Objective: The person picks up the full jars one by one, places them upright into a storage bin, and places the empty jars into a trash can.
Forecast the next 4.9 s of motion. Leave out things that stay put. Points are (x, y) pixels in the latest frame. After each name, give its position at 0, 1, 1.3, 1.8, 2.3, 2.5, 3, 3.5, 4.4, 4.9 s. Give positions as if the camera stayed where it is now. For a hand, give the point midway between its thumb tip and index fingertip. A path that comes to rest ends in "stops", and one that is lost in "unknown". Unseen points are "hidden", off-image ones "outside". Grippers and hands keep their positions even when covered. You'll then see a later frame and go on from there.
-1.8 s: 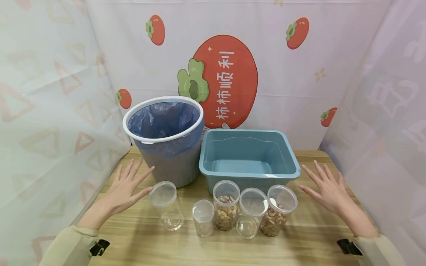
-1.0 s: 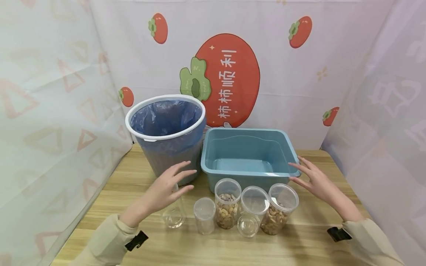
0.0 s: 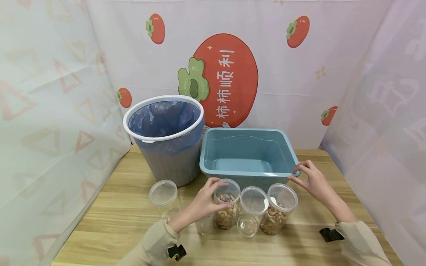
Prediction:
clear jar of light nuts: (226, 205) (226, 194) (225, 182) (227, 164) (231, 144) (231, 138) (227, 141) (227, 148) (225, 156) (225, 157)
left hand: (230, 197) (231, 180) (230, 167) (232, 144) (235, 120) (235, 115) (231, 121) (232, 132) (230, 146) (230, 150)

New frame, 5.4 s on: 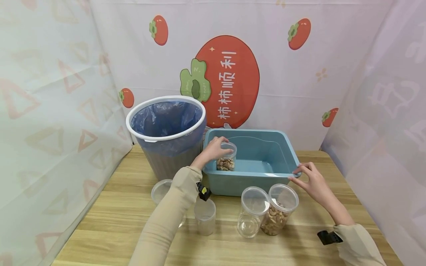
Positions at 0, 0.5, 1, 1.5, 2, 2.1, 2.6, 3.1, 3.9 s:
clear jar of brown nuts: (278, 210) (278, 210) (278, 210) (278, 210) (278, 210) (278, 210) (278, 210) (283, 198) (281, 165)
left hand: (231, 148) (250, 156) (278, 179) (290, 197) (292, 202) (291, 202) (289, 200) (295, 184) (289, 142)

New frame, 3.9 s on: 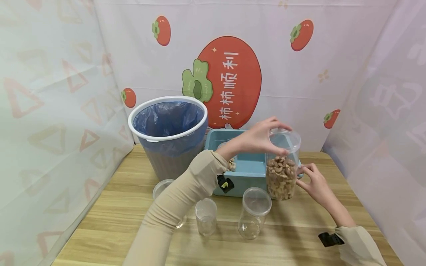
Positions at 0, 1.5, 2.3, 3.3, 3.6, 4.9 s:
clear jar of brown nuts: (282, 166) (258, 152) (255, 160) stops
left hand: (291, 143) (266, 138) (263, 152) (258, 157) (256, 154) (181, 134)
right hand: (298, 180) (296, 180) (296, 180) (294, 178) (290, 176) (260, 200)

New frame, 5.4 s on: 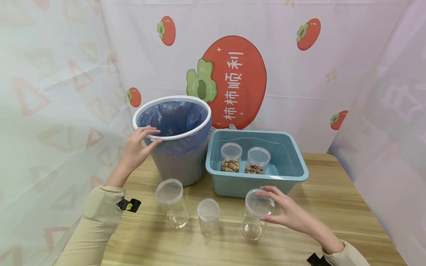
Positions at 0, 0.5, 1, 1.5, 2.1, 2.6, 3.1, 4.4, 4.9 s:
tall empty clear jar: (256, 214) (256, 214) (259, 199) (261, 188) (260, 176) (247, 151) (231, 125) (201, 107) (193, 113)
right hand: (259, 208) (258, 206) (266, 190) (272, 180) (284, 163) (279, 137) (265, 112) (215, 93) (199, 103)

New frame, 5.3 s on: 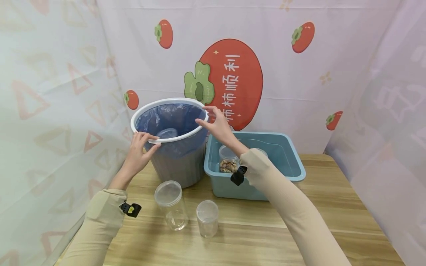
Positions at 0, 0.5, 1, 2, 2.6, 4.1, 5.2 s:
small empty frosted jar: (208, 219) (208, 219) (208, 219) (208, 219) (207, 218) (209, 197) (213, 166)
right hand: (200, 114) (199, 138) (198, 164) (201, 208) (202, 216) (208, 191) (228, 163)

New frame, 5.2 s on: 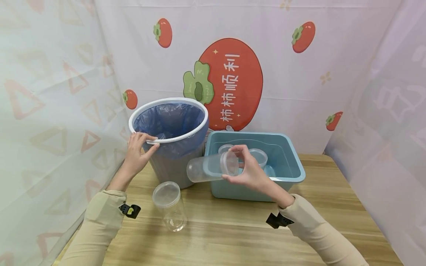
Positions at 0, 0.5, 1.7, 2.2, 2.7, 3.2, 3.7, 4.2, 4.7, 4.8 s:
small empty frosted jar: (212, 167) (213, 149) (202, 115) (195, 115) (190, 119) hidden hidden hidden hidden hidden
right hand: (227, 164) (231, 146) (214, 109) (203, 106) (195, 108) (187, 116) (184, 134) (181, 149) (174, 170) (172, 173)

